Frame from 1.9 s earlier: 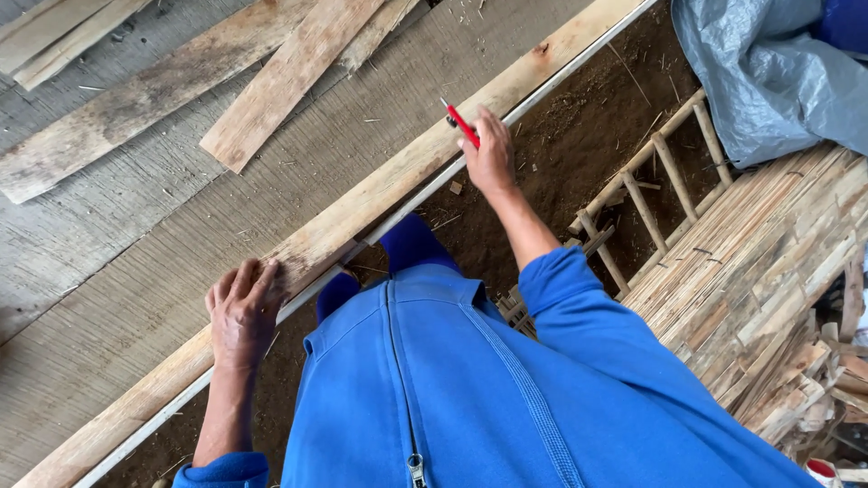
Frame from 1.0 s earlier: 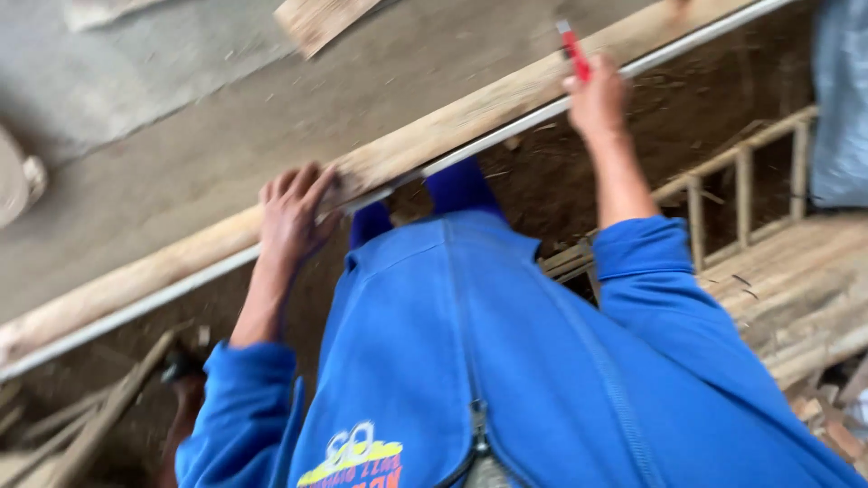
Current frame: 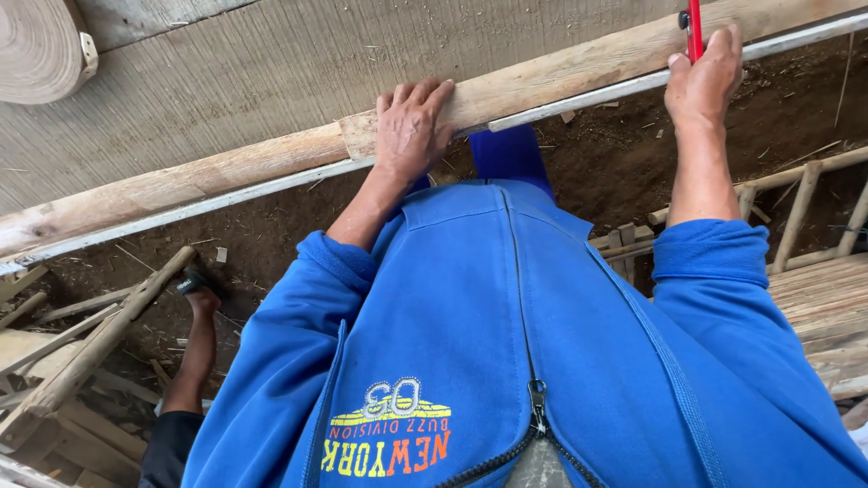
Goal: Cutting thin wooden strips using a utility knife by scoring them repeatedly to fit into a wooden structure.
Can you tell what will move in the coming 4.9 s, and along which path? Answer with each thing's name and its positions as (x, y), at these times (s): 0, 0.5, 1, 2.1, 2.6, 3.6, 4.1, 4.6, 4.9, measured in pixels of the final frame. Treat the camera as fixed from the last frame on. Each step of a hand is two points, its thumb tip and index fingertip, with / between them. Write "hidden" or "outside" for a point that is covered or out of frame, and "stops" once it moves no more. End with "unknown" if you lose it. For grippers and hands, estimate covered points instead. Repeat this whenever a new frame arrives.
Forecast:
red utility knife: (694, 27) (633, 70) (496, 119) (492, 119) (490, 130) (551, 65) (538, 85) (521, 78) (513, 76)
long pale wood strip with a reddish knot: (685, 38) (672, 41) (660, 47) (649, 56) (639, 61) (649, 63) (673, 81) (581, 131) (545, 146)
left hand: (452, 129)/(449, 84) (450, 122)/(452, 80) (459, 125)/(453, 81) (462, 125)/(453, 82) (459, 125)/(451, 82) (452, 120)/(452, 93) (483, 182)/(457, 175) (468, 207)/(462, 205) (454, 233)/(421, 227)
right hand: (674, 53)/(694, 55) (618, 93)/(618, 95) (503, 150)/(505, 109) (500, 151)/(502, 109) (498, 166)/(503, 124) (543, 85)/(560, 52) (544, 113)/(561, 90) (543, 102)/(556, 91) (517, 99)/(532, 92)

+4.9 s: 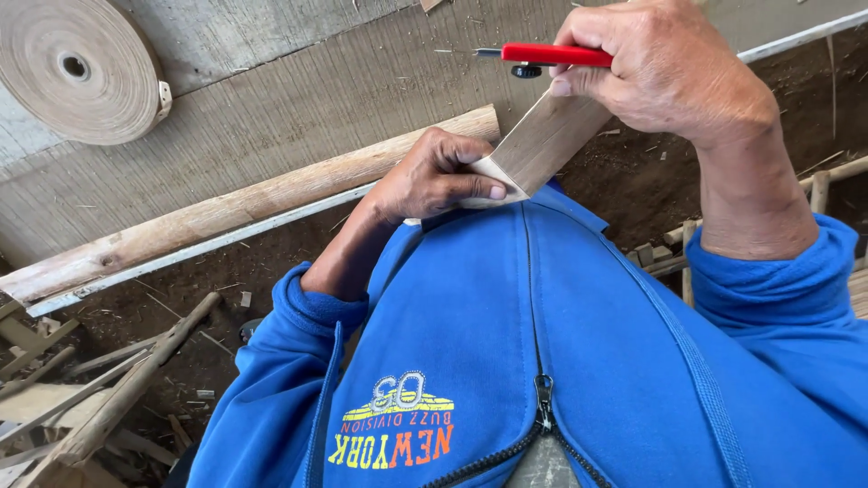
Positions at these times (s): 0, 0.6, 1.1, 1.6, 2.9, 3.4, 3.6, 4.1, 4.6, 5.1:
red utility knife: (549, 56) (526, 107) (618, 88) (567, 119) (623, 21) (578, 13) outside outside (458, 41) (443, 38)
long pale wood strip with a reddish knot: (583, 108) (729, 74) (797, 45) (795, 103) (658, 55) outside outside outside outside outside
short stained wood offcut: hidden hidden (358, 224) (365, 244) hidden (332, 169) (320, 136) (345, 107) (368, 91) (366, 92)
left hand: (507, 195)/(474, 195) (471, 162)/(461, 162) (455, 184)/(447, 186) (464, 184)/(450, 186) (452, 124)/(434, 133) (422, 75)/(421, 104) (442, 60)/(419, 86) (419, 29)/(418, 29) (433, 57)/(403, 17) (435, 63)/(404, 18)
right hand: (554, 74)/(566, 67) (563, 121)/(580, 124) (638, 110)/(647, 105) (636, 123)/(631, 144) (658, 43)/(674, 40) (668, 0)/(665, 37) outside/(664, 16) outside (475, 66)/(465, 24) (462, 66)/(452, 22)

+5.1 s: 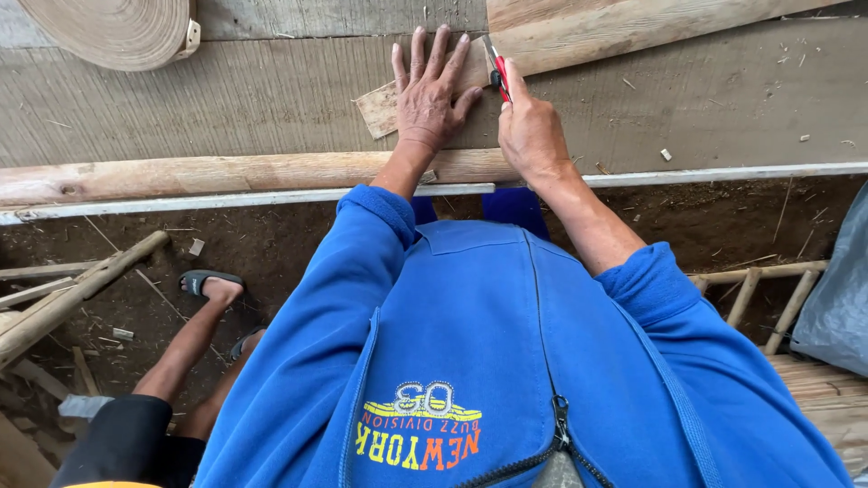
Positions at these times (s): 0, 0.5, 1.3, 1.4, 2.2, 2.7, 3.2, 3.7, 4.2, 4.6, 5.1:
red utility knife: (499, 72) (499, 72) (641, 102) (654, 102) (655, 47) (671, 51) (671, 141) (658, 176) (691, 134) (681, 135) (664, 137)
long pale wood strip with a reddish knot: (651, 20) (638, 30) outside outside outside outside (789, 85) (753, 147) (753, 150) (708, 153) (712, 151)
short stained wood offcut: (407, 98) (410, 92) (364, 48) stops
left hand: (481, 90)/(465, 37) (483, 84)/(467, 33) (520, 80)/(503, 50) (518, 82)/(506, 59) (525, 98)/(519, 57) (532, 114)/(523, 70) (531, 126)/(524, 107) (532, 151)/(531, 132) (532, 160)/(531, 146) (516, 145)/(523, 128) (507, 166)/(504, 152)
right hand: (509, 104)/(512, 59) (520, 121)/(515, 69) (617, 120)/(621, 117) (625, 120)/(632, 116) (619, 61)/(629, 60) (626, 68)/(639, 64) (632, 125)/(640, 137) (625, 173)/(627, 181) (677, 150)/(688, 147) (652, 152)/(673, 155) (640, 157)/(667, 155)

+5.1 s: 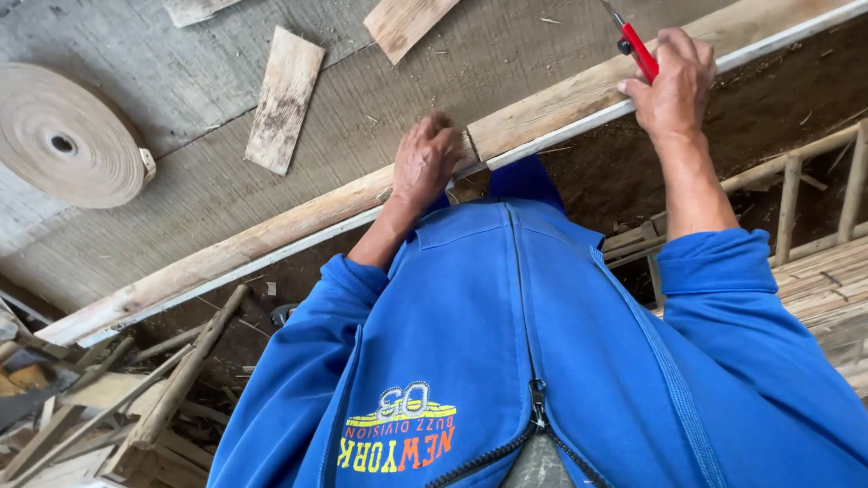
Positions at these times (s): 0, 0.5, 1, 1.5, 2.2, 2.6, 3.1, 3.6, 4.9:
red utility knife: (636, 49) (649, 42) (619, 48) (618, 46) (431, 169) (422, 154) (429, 139) (444, 130) (525, 105)
long pale wood strip with a reddish knot: (698, 43) (712, 36) (610, 78) (603, 84) (556, 138) (526, 142) (528, 128) (539, 120) (679, 50)
left hand: (464, 154)/(456, 141) (402, 193)/(385, 169) (393, 183)/(390, 175) (331, 202)/(322, 185) (201, 250)/(165, 264) (120, 291)/(85, 309) (93, 288)/(56, 322) (98, 289)/(68, 315) (398, 197)/(391, 159)
right hand: (617, 81)/(646, 68) (628, 83)/(660, 48) (614, 88)/(637, 62) (606, 80)/(622, 63) (443, 183)/(437, 164) (430, 175)/(432, 156) (439, 159)/(455, 160) (455, 152)/(468, 160) (537, 120)/(532, 118)

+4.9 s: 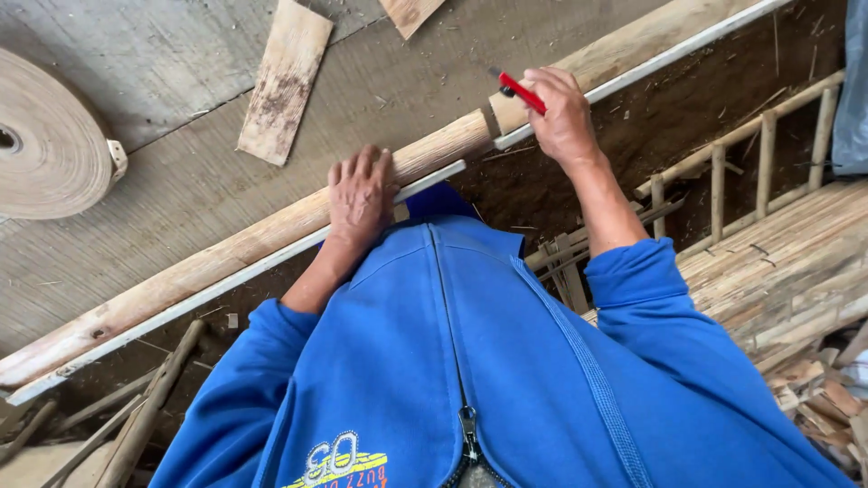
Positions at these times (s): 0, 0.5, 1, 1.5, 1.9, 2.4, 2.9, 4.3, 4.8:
red utility knife: (519, 92) (499, 91) (507, 63) (502, 58) (505, 73) (486, 98) (383, 176) (588, 53) outside
long pale wood strip with a reddish knot: (665, 30) outside outside (708, 1) (685, 4) (654, 24) (666, 4) stops
pinkish-tan wood strip: (411, 12) (411, 12) (411, 12) (411, 12) (411, 12) (411, 12) (411, 12) outside outside
long pale wood strip with a dark knot hole: (244, 247) (289, 226) (252, 239) (256, 237) (245, 242) stops
left hand: (396, 192)/(389, 153) (398, 174)/(393, 150) (401, 167)/(398, 145) (405, 173)/(400, 147) (401, 175)/(399, 147) (362, 189)/(352, 173) (358, 192)/(350, 182) outside (475, 127)/(458, 103)
right hand: (530, 107)/(528, 103) (544, 75)/(529, 91) (519, 91)/(530, 73) (507, 92)/(521, 79) (507, 96)/(518, 89) (486, 124)/(498, 112) (394, 184)/(392, 172) (558, 84)/(565, 79) outside

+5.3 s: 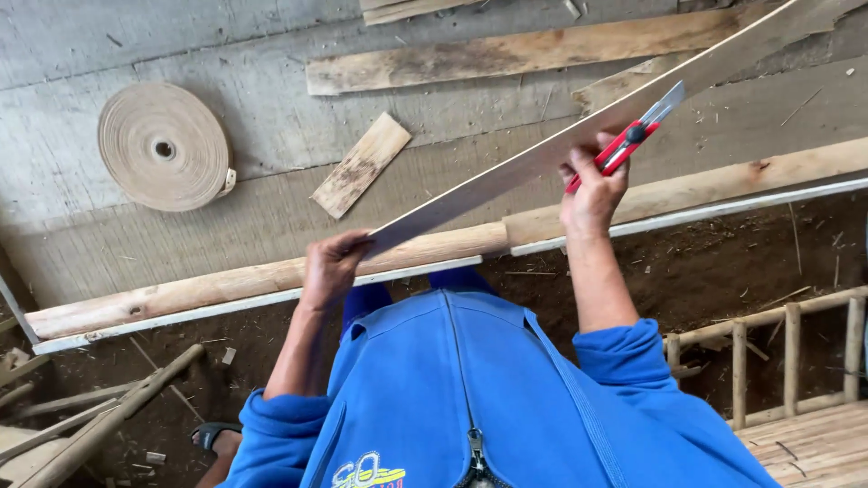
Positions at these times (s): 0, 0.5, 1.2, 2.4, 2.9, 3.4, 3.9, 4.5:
red utility knife: (624, 142) (414, 183) (179, 268) (80, 257) outside outside outside (3, 261)
pinkish-tan wood strip: (597, 129) (323, 211) (153, 316) (58, 269) outside outside outside outside
left hand: (374, 245)/(377, 234) (155, 284)/(144, 277) outside outside outside outside outside outside
right hand: (572, 147)/(602, 136) (374, 198)/(405, 173) (193, 294)/(200, 289) (70, 279)/(80, 267) outside outside outside outside

